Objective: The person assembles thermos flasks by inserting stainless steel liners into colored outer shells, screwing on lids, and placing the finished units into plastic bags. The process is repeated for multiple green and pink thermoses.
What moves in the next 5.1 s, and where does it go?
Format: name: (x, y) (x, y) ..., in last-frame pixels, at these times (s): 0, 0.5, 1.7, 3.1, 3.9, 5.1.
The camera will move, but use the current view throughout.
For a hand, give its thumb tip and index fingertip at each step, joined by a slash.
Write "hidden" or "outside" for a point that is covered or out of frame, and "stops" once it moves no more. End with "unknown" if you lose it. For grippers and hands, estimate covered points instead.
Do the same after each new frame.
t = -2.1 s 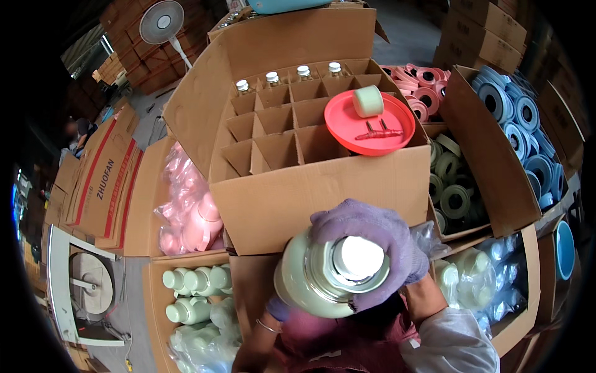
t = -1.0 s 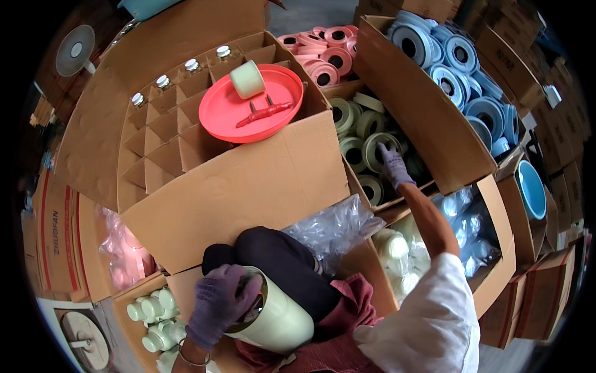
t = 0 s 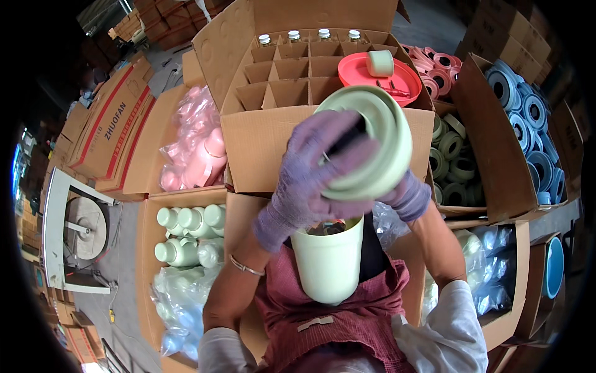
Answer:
green thermos shell: (328, 259) (325, 258) (365, 287) (351, 259) (360, 238) (272, 98)
green base ring: (361, 142) (324, 209) (418, 282) (421, 244) (419, 236) (235, 50)
left hand: (368, 195)/(371, 135) (305, 251)/(322, 206) (343, 290)/(350, 276) (316, 241)/(323, 234) (326, 233)/(334, 222) (255, 142)/(282, 125)
right hand: (359, 139)/(341, 133) (340, 183)/(322, 190) (426, 245)/(401, 246) (430, 243)/(415, 197) (417, 209)/(404, 188) (376, 70)/(367, 52)

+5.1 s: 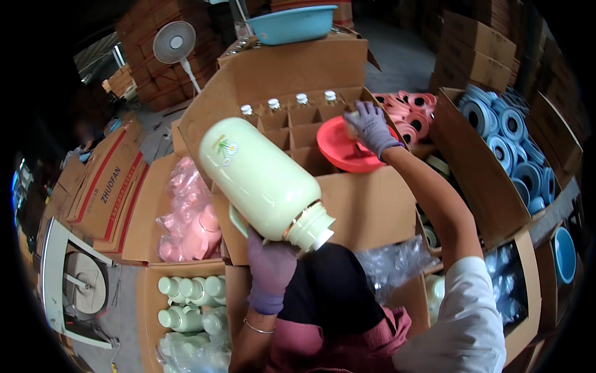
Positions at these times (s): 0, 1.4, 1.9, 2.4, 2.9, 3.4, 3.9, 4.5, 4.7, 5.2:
green thermos shell: (261, 179) (264, 187) (264, 299) (277, 298) (286, 287) (336, 317) (333, 311) stops
green base ring: (220, 140) (235, 123) (293, 276) (318, 286) (333, 294) hidden hidden hidden hidden hidden
green cup cap: (354, 124) (310, 267) hidden hidden hidden (324, 269) (320, 265) stops
red two-pronged wrench: (361, 152) (361, 152) (350, 139) (343, 275) (366, 274) (379, 146) (367, 153) stops
clear plastic bag: hidden hidden hidden hidden hidden hidden (165, 251) (165, 251) (164, 255) (233, 220)
pink thermos shell: (200, 236) (200, 236) (200, 236) (200, 236) (200, 236) (200, 236) (196, 233) (213, 250) stops
pink cup cap: (211, 217) (211, 217) (211, 217) (211, 217) (211, 217) (211, 217) (208, 209) (211, 245) stops
left hand: (249, 224)/(273, 204) (263, 243)/(248, 218) (243, 291)/(243, 276) (270, 285)/(275, 274) (231, 260)/(232, 258) (296, 307)/(295, 291) (206, 242)/(202, 241) (184, 242)/(180, 239) (160, 253)/(160, 258) (218, 214)/(222, 185)
right hand: (357, 131)/(346, 114) (345, 219)/(342, 205) (339, 148)/(339, 151) (342, 288)/(332, 283) (357, 276)/(359, 268) (378, 146)/(380, 138) (352, 181)/(341, 169) (342, 201)/(328, 188) (330, 206)/(319, 194) (269, 173)/(266, 178)

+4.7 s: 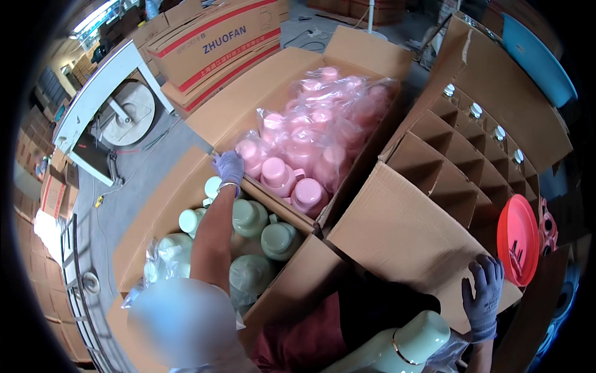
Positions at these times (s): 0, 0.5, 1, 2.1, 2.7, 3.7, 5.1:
green thermos shell: (377, 356) (377, 356) (377, 356) (383, 372) (381, 352) (161, 312) outside
green cup cap: (424, 335) (424, 335) (424, 335) (422, 346) (422, 311) (161, 268) hidden
clear plastic bag: (247, 154) (426, 260) (487, 230) (442, 344) (400, 347) (161, 304) (168, 372)
pink thermos shell: (308, 200) (308, 200) (308, 200) (308, 200) (308, 200) (308, 200) (362, 236)
pink cup cap: (307, 192) (307, 192) (307, 192) (307, 192) (307, 192) (307, 192) (259, 310)
left hand: (242, 147)/(237, 150) (425, 244)/(444, 195) (459, 248)/(460, 247) outside outside/(299, 364) (188, 312)/(186, 303) (270, 332)/(232, 280)
right hand: (469, 284)/(475, 268) (482, 226)/(469, 219) (448, 280)/(484, 245) outside outside (347, 370)/(343, 360) (458, 296)/(456, 262)

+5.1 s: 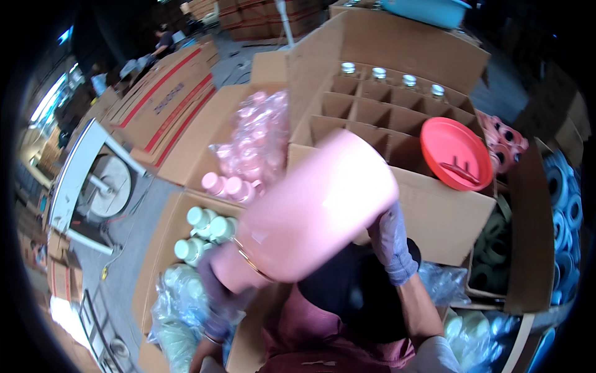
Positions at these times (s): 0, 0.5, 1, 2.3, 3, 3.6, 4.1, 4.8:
pink thermos shell: (315, 207) (358, 307) (350, 292) (350, 292) (326, 289) (378, 238) (376, 258) (368, 304)
pink cup cap: (237, 268) (431, 168) (462, 161) stops
silver thermos liner: (437, 93) (437, 93) (437, 93) (402, 182) (379, 298) (435, 221) (423, 248) (398, 279)
small white stopper: hidden hidden (452, 92) (420, 253) (392, 294) (440, 218) (428, 245) hidden
left hand: (247, 280)/(214, 248) (421, 184)/(408, 136) (417, 156)/(418, 136) (406, 175)/(394, 111) (312, 295)/(320, 273) (371, 251)/(374, 237) (358, 254)/(362, 243) (387, 286)/(390, 268)
right hand: (383, 209)/(379, 188) (405, 283)/(407, 283) (465, 113)/(467, 105) (425, 225)/(412, 232) (393, 340)/(408, 278) (439, 224)/(467, 179) (426, 260)/(435, 197) (460, 271)/(460, 270)

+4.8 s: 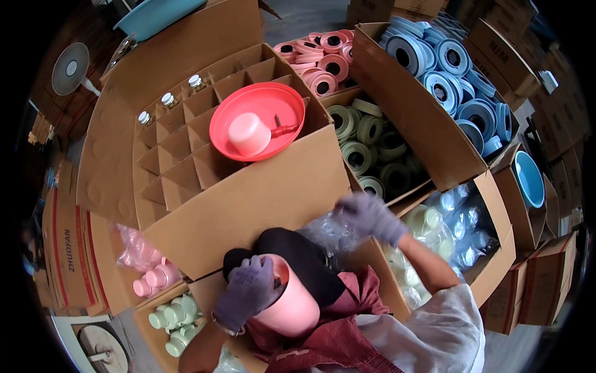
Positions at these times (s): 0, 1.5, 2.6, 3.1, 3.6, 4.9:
pink thermos shell: (284, 300) (274, 314) (274, 315) (284, 311) (315, 308) (298, 308)
silver thermos liner: (273, 278) (262, 292) hidden hidden hidden hidden
pink base ring: hidden (249, 172) (257, 269) (266, 284) (335, 285) (338, 295)
left hand: (278, 282)/(267, 268) (269, 208)/(248, 163) (260, 303)/(253, 270) (252, 291)/(253, 267) (287, 302)/(287, 290) (261, 288)/(269, 282)
right hand: (337, 215)/(339, 210) (294, 156)/(280, 159) (269, 236)/(257, 233) (264, 262)/(252, 258) (339, 305)/(321, 274) (350, 317)/(315, 267)

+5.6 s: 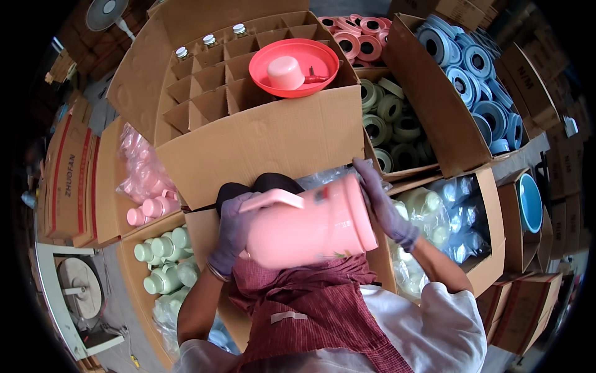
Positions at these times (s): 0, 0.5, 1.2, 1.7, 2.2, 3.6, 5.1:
pink thermos shell: (303, 227) (299, 209) (303, 214) (245, 175) (194, 115) (205, 188) (210, 175)
pink cup cap: (285, 73) (285, 73) (285, 73) (285, 73) (281, 103) (302, 73) (302, 73)
silver thermos liner: hidden hidden hidden hidden (241, 134) (248, 208) hidden
pink base ring: (360, 213) (356, 206) (364, 211) (272, 127) (159, 98) (170, 172) (168, 170)
left hand: (269, 210)/(278, 206) (295, 211)/(293, 202) (280, 203)/(281, 197) (196, 193)/(201, 183) (211, 151)/(205, 130) (207, 220)/(213, 206) (220, 208)/(240, 190)
right hand: (358, 205)/(350, 171) (355, 190)/(338, 188) (354, 176)/(331, 185) (273, 108)/(269, 80) (282, 129)/(274, 87) (290, 259)/(287, 253) (249, 190)/(245, 166)

